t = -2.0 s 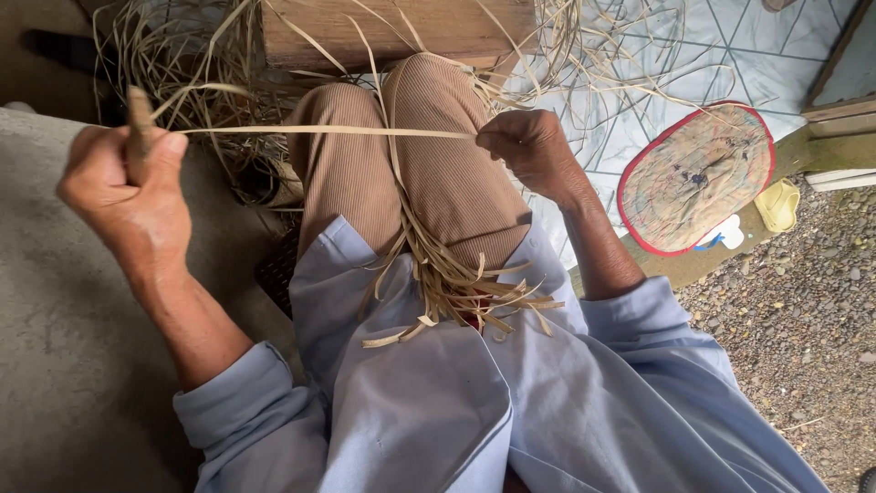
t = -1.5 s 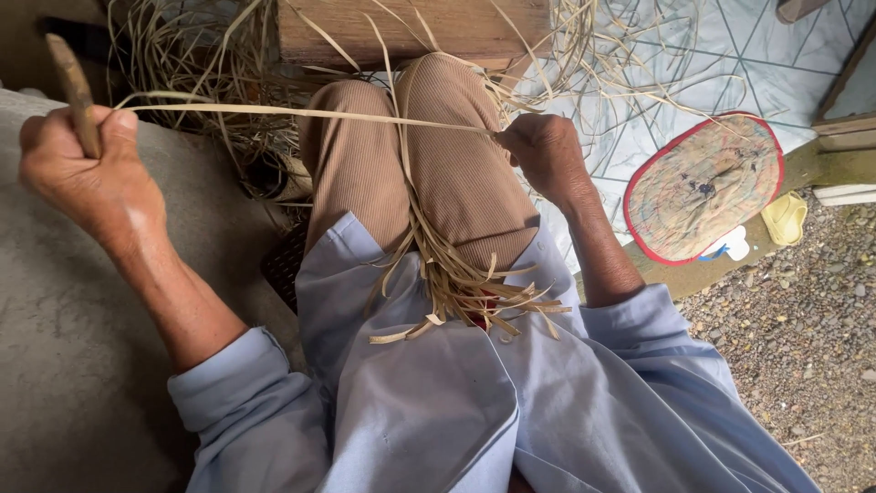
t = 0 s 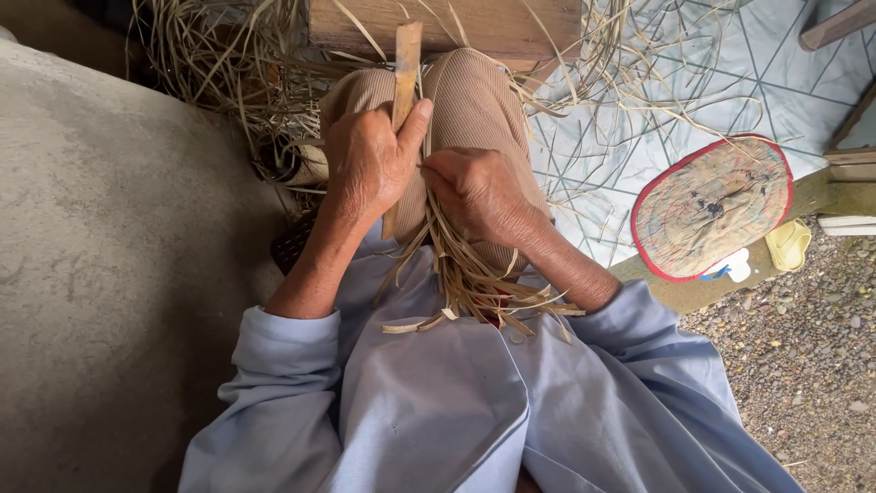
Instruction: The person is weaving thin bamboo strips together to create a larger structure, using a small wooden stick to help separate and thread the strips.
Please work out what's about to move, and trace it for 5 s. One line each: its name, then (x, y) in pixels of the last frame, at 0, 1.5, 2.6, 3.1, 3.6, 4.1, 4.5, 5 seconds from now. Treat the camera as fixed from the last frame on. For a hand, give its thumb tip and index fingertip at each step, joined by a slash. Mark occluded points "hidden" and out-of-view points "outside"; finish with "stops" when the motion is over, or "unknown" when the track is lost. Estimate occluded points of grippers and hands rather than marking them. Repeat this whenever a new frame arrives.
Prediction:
flat wooden stick: (400, 129) (364, 164) (368, 101) (314, 108) (385, 120) (269, 72) (397, 195) (210, 79)
long thin bamboo strip: (415, 163) (416, 163) (395, 169) (375, 145) (409, 164) (445, 149) (432, 158) (362, 169)
left hand: (435, 103)/(399, 147) (396, 131)/(382, 138) (382, 80)/(381, 128) (331, 75)/(332, 118) (408, 92)/(399, 138) (291, 55)/(281, 85) (431, 150)/(429, 145) (218, 41)/(239, 78)
right hand: (423, 169)/(428, 176) (426, 171)/(423, 185) (445, 224)/(443, 242) (652, 173)/(572, 86) (425, 176)/(447, 203) (502, 183)/(502, 198) (438, 158)/(435, 177) (467, 232)/(467, 247)

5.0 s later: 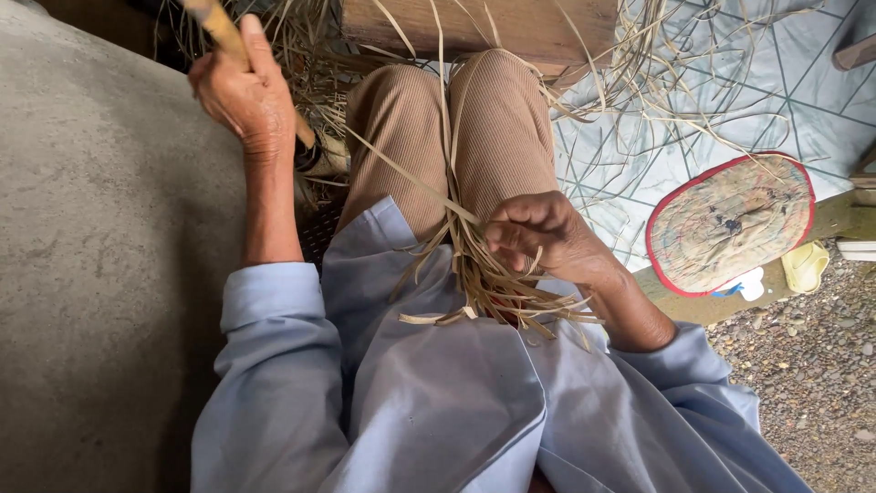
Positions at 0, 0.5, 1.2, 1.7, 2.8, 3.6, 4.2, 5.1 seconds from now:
flat wooden stick: (246, 66) (456, 142) (453, 131) (404, 69) (243, 47) (299, 66) (301, 58) (301, 126)
long thin bamboo strip: (390, 163) (408, 153) (405, 148) (441, 135) (457, 194) (447, 165) (480, 175) (401, 46)
left hand: (257, 28)/(273, 66) (471, 122)/(459, 136) (481, 121)/(454, 140) (428, 43)/(414, 88) (252, 16)/(287, 40) (316, 13)/(328, 61) (320, 23)/(342, 54) (341, 98)/(343, 94)
right hand: (491, 233)/(490, 248) (472, 203)/(483, 227) (457, 173)/(461, 191) (476, 183)/(478, 210) (488, 219)/(483, 237) (508, 210)/(500, 217) (518, 191)/(511, 207) (546, 133)/(540, 135)

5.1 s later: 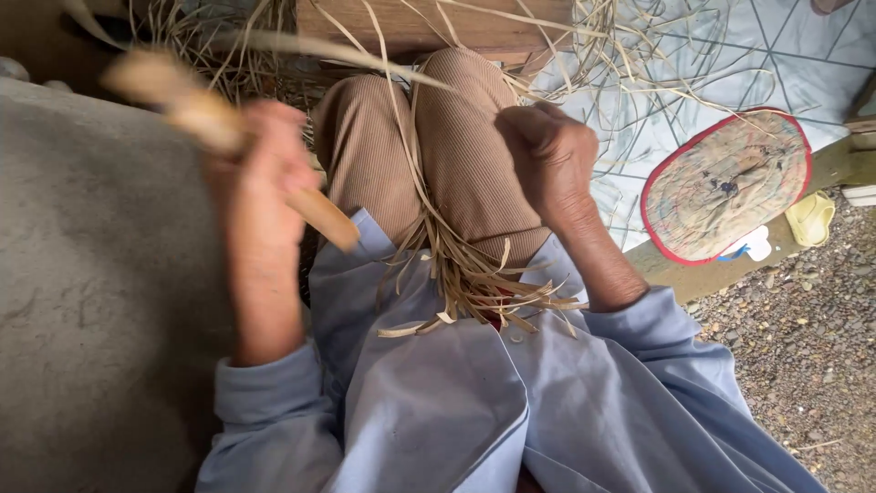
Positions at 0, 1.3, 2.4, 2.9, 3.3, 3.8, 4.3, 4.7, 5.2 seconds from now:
flat wooden stick: (246, 151) (392, 165) (399, 193) (404, 206) (419, 154) (314, 91) (296, 141) (313, 141) (341, 115)
long thin bamboo strip: (342, 55) (436, 217) hidden hidden hidden hidden hidden hidden hidden
long thin bamboo strip: hidden hidden (466, 0) (376, 63) (359, 126) (375, 149) (249, 85) (386, 152) (397, 160)
left hand: (283, 118)/(285, 113) (412, 154)/(422, 137) (424, 187)/(416, 208) (424, 200)/(428, 202) (457, 143)/(435, 139) (328, 63)/(320, 97) (321, 105)/(316, 93) (331, 118)/(333, 137) (356, 97)/(342, 92)
right hand: (503, 123)/(498, 126) (470, 216)/(479, 224) (478, 23)/(488, 44) (458, 110)/(452, 111) (439, 167)/(437, 166) (439, 196)/(444, 215) (472, 162)/(465, 171) (427, 181)/(422, 195) (440, 185)/(446, 200)

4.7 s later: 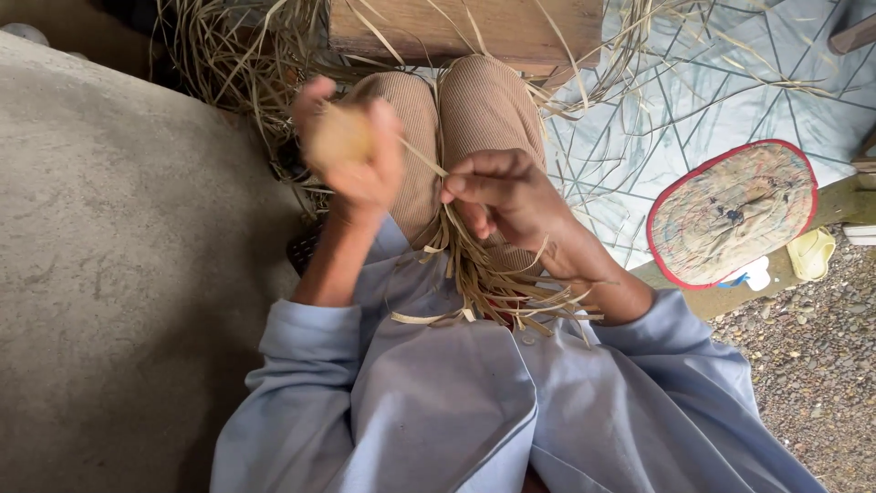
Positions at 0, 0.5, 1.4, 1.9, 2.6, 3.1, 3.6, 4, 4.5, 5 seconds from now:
flat wooden stick: (345, 137) (373, 114) (430, 133) (350, 84) (463, 204) (235, 83) (330, 81) (450, 157) (281, 86) (398, 82)
long thin bamboo strip: (415, 153) (423, 162) (447, 172) (420, 156) (503, 189) (465, 130) (534, 107) (510, 156) (444, 129) (464, 130)
left hand: (365, 116)/(365, 135) (391, 98)/(376, 91) (451, 120)/(434, 145) (367, 66)/(362, 104) (494, 170)/(496, 161) (244, 49)/(272, 73) (367, 76)/(384, 85) (475, 167)/(448, 191) (329, 79)/(326, 79) (423, 64)/(424, 117)
right hand: (453, 185)/(446, 198) (462, 190)/(467, 206) (459, 167)/(460, 160) (492, 200)/(496, 218) (493, 158)/(478, 169) (652, 177)/(635, 172) (714, 87)/(701, 140) (698, 81)/(677, 128) (571, 114)/(579, 120) (504, 141)/(509, 147)

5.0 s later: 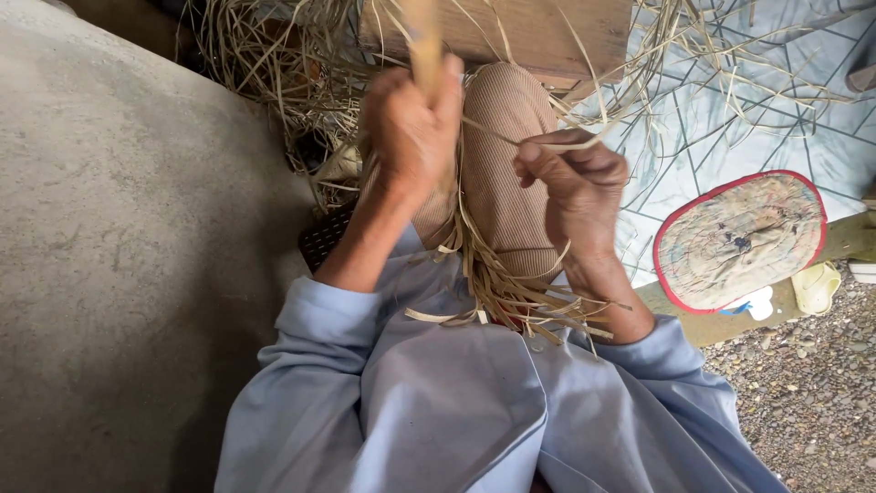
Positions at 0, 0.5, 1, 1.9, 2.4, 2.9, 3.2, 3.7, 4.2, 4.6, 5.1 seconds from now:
flat wooden stick: (428, 79) (404, 110) (512, 141) (433, 94) (337, 63) (401, 117) (323, 70) (457, 140) (296, 60) (467, 136) (368, 78)
long thin bamboo strip: (489, 131) (448, 163) (509, 149) (517, 169) (594, 170) (545, 224) (602, 291) (567, 325) (623, 337) (620, 359) (637, 313)
left hand: (455, 64)/(450, 116) (422, 96)/(420, 127) (538, 143)/(502, 159) (452, 89)/(439, 127) (361, 62)/(352, 91) (432, 87)/(399, 95) (341, 42)/(363, 81) (479, 116)/(461, 131) (306, 30)/(303, 63) (482, 136)/(469, 138) (388, 58)/(378, 98)
right hand: (527, 145)/(532, 151) (615, 142)/(604, 170) (507, 194)/(519, 191) (584, 209)/(580, 201) (627, 193)/(616, 209) (514, 198)/(513, 206) (575, 246)/(547, 266) (487, 166)/(490, 187) (521, 230)/(531, 246) (492, 212)/(495, 229) (542, 238)/(544, 251)

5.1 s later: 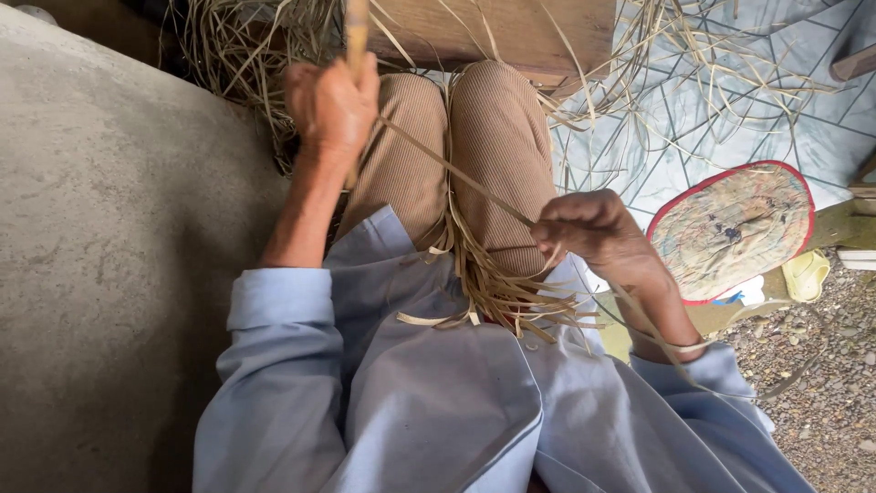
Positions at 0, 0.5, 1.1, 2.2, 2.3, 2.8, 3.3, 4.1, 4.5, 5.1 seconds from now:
flat wooden stick: (355, 75) (277, 72) (304, 76) (242, 73) (142, 82) (395, 114) (99, 99) (411, 137) (407, 158) (423, 172)
long thin bamboo strip: (630, 304) (631, 257) (599, 258) (299, 160) (396, 62) (469, 125) (379, 73) (447, 174) (450, 202) hidden
left hand: (373, 54)/(365, 95) (283, 38)/(319, 81) (320, 45)/(337, 71) (288, 42)/(281, 69) (225, 28)/(227, 27) (445, 94)/(434, 101) (64, 39)/(53, 49) (434, 137)/(448, 127) (429, 169)/(440, 173) (441, 186)/(454, 174)
right hand: (533, 232)/(536, 245) (586, 191)/(581, 203) (537, 207)/(544, 225) (668, 145)/(659, 138) (821, 103)/(819, 87) (514, 168)/(505, 161) (593, 150)/(593, 164) (459, 194)/(456, 191) (493, 189)/(489, 197) (551, 138)/(541, 110)

